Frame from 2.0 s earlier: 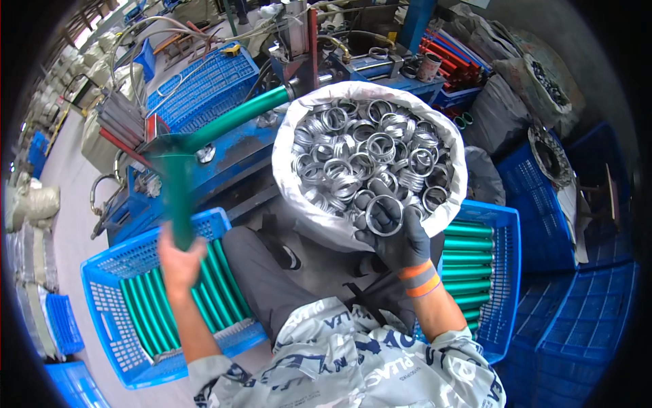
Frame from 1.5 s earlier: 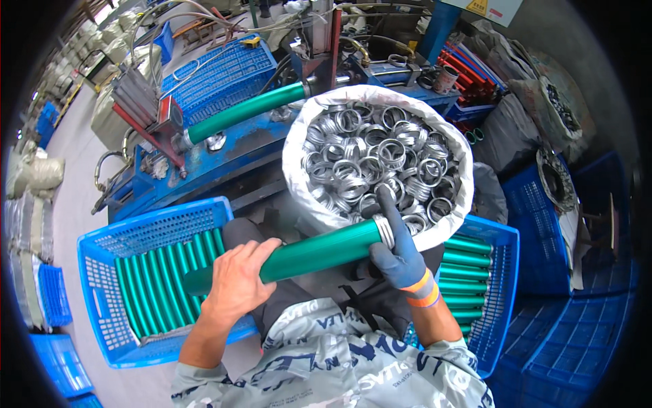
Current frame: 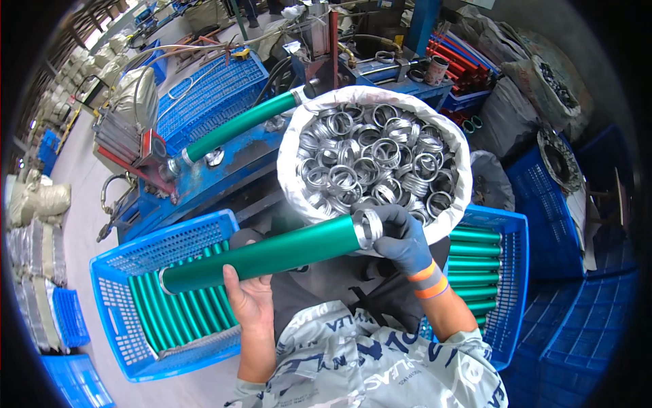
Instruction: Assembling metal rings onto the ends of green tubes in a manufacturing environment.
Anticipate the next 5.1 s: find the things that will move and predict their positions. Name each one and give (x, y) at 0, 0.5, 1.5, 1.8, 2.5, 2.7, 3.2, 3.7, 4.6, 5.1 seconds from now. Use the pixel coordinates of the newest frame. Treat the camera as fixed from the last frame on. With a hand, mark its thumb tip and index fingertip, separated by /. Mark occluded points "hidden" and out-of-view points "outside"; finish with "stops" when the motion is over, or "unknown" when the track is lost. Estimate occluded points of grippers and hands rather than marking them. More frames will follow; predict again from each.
green tube: (265, 257) (260, 255) (226, 250) (216, 254) (222, 268) (230, 265) (232, 266) (235, 269) (202, 241) (184, 239)
green tube with metal end rings: (241, 124) (241, 124) (241, 124) (241, 124) (241, 124) (241, 124) (241, 124) (241, 124) (223, 129) (186, 104)
silver metal ring: (164, 282) (161, 281) (152, 270) (141, 272) (137, 279) (140, 284) (148, 292) (148, 294) (143, 274) (132, 266)
silver metal ring: (368, 227) (356, 226) (302, 223) (299, 225) (320, 245) (361, 228) (327, 232) (327, 236) (234, 196) (205, 193)
left hand: (225, 269)/(236, 249) (229, 266)/(238, 246) (207, 264)/(217, 246) (200, 269)/(211, 249) (206, 274)/(215, 255) (196, 279)/(208, 259) (207, 278)/(217, 259) (213, 280)/(221, 260) (186, 264)/(199, 249) (172, 262)/(183, 249)
right hand: (375, 245)/(368, 215) (356, 246)/(354, 208) (313, 252)/(302, 203) (304, 252)/(303, 198) (326, 270)/(315, 216) (364, 231)/(361, 192) (332, 254)/(327, 206) (330, 260)/(325, 212) (250, 109)/(251, 94) (230, 104)/(221, 86)

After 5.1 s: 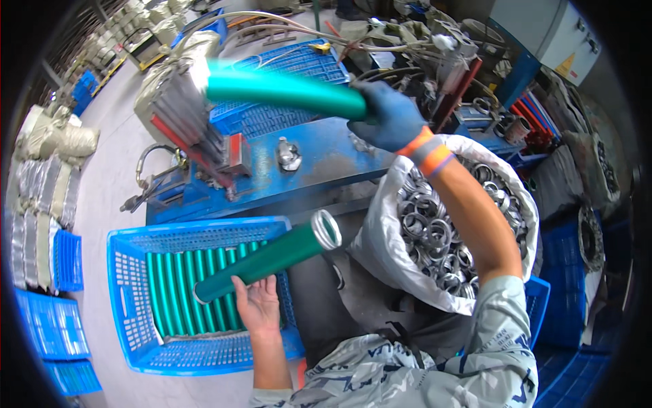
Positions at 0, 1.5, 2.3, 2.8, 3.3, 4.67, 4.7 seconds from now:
green tube: (265, 261) (339, 131) stops
green tube with metal end rings: (290, 92) (556, 245) (486, 389) (466, 384) hidden hidden hidden
silver metal ring: (199, 294) (261, 150) hidden hidden (268, 149) stops
silver metal ring: (326, 230) (417, 125) hidden hidden (414, 129) stops
left hand: (235, 277)/(250, 262) (333, 121)/(336, 132) (306, 215)/(303, 209) (312, 216)/(307, 209) (336, 241)/(329, 236) (281, 291)/(282, 285) (281, 293)/(280, 285)
right hand: (362, 119)/(357, 92) (539, 282)/(531, 253) (479, 383)/(473, 392) (457, 368)/(448, 376) (523, 291)/(530, 274) (461, 267)/(456, 255) (461, 270)/(456, 258)

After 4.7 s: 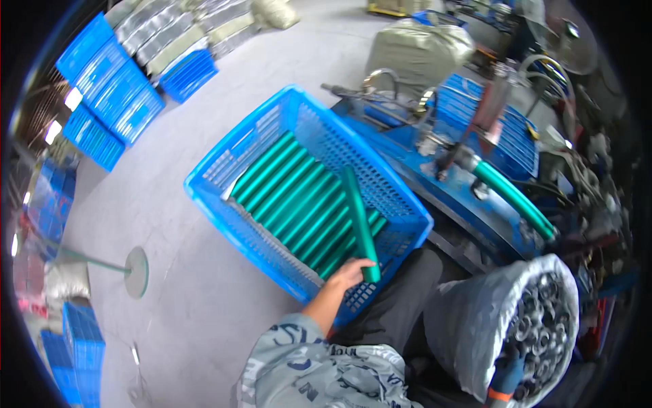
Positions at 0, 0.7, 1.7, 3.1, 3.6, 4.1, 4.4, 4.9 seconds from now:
green tube: (360, 222) (492, 322) (486, 348) (504, 303) (452, 340) (465, 356) (461, 360) (461, 352)
silver metal ring: hidden hidden (527, 378) (548, 241) (468, 278) (505, 318) stops
left hand: (372, 264)/(374, 259) (471, 326)/(497, 306) (465, 347)/(494, 334) (487, 352)/(500, 322) (520, 343)/(545, 278) (513, 302)/(518, 308) (507, 313)/(512, 320) (510, 315)/(520, 305)
right hand: (507, 359)/(513, 347) (543, 379)/(542, 359) (522, 385)/(542, 354) (519, 373)/(550, 360) (424, 394)/(452, 367) (418, 393)/(443, 373) (404, 404)/(419, 384) (416, 381)/(444, 366)

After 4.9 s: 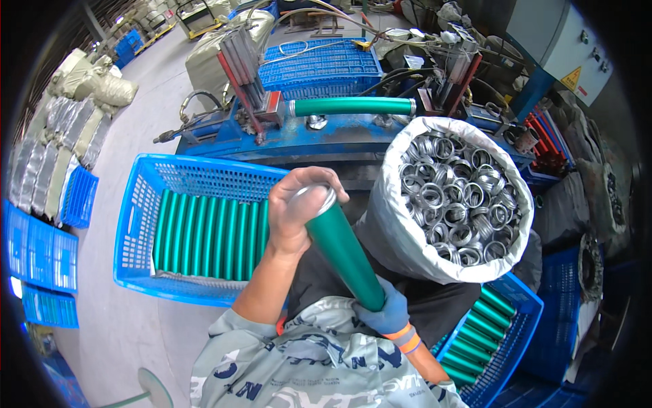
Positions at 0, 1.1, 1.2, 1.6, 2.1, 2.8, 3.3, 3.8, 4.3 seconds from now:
green tube: (344, 255) (379, 277) (378, 277) (374, 268) (366, 268) (364, 268) (348, 266) (346, 270) (349, 273)
silver metal ring: (314, 201) (286, 201) (285, 202) (288, 193) (297, 194) (306, 212) (319, 209) (317, 209) (321, 214)
left hand: (304, 191)/(327, 178) (236, 181)/(276, 159) (238, 181)/(275, 159) (237, 185)/(284, 172) (255, 200)/(275, 177) (303, 235)/(297, 204) (292, 204)/(315, 198) (300, 206)/(324, 197) (299, 211)/(324, 199)
right hand: (357, 307)/(372, 279) (369, 304)/(384, 281) (369, 304)/(384, 281) (369, 307)/(383, 280) (368, 308)/(382, 280) (369, 310)/(383, 280) (377, 324)/(368, 293) (371, 345)/(353, 319) (390, 343)/(351, 322)

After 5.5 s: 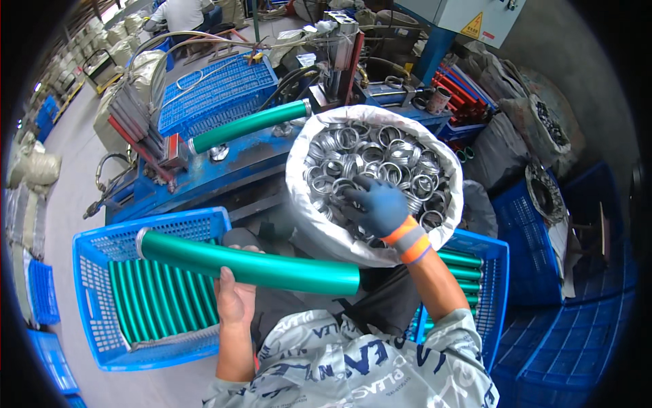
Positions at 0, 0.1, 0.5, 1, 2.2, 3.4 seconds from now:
green tube: (250, 124) (250, 124) (250, 124) (250, 124) (353, 6) (487, 315)
green tube: (250, 267) (244, 261) (248, 243) (236, 239) (221, 142) (217, 119)
silver metal ring: (308, 107) (308, 107) (308, 107) (308, 107) (338, 105) hidden
silver metal ring: (142, 244) (142, 263) (156, 272) (142, 269) (139, 172) hidden
silver metal ring: hidden hidden (346, 209) (335, 206) (304, 110) hidden
left hand: (225, 268)/(238, 248) (214, 265)/(227, 244) (214, 252)/(230, 231) (217, 247)/(226, 228) (200, 152)/(209, 146) (254, 126)/(252, 128)
right hand: (352, 206)/(349, 192) (350, 204)/(345, 194) (354, 224)/(345, 195) (336, 219)/(332, 186) (324, 53)/(334, 32) (473, 335)/(478, 333)

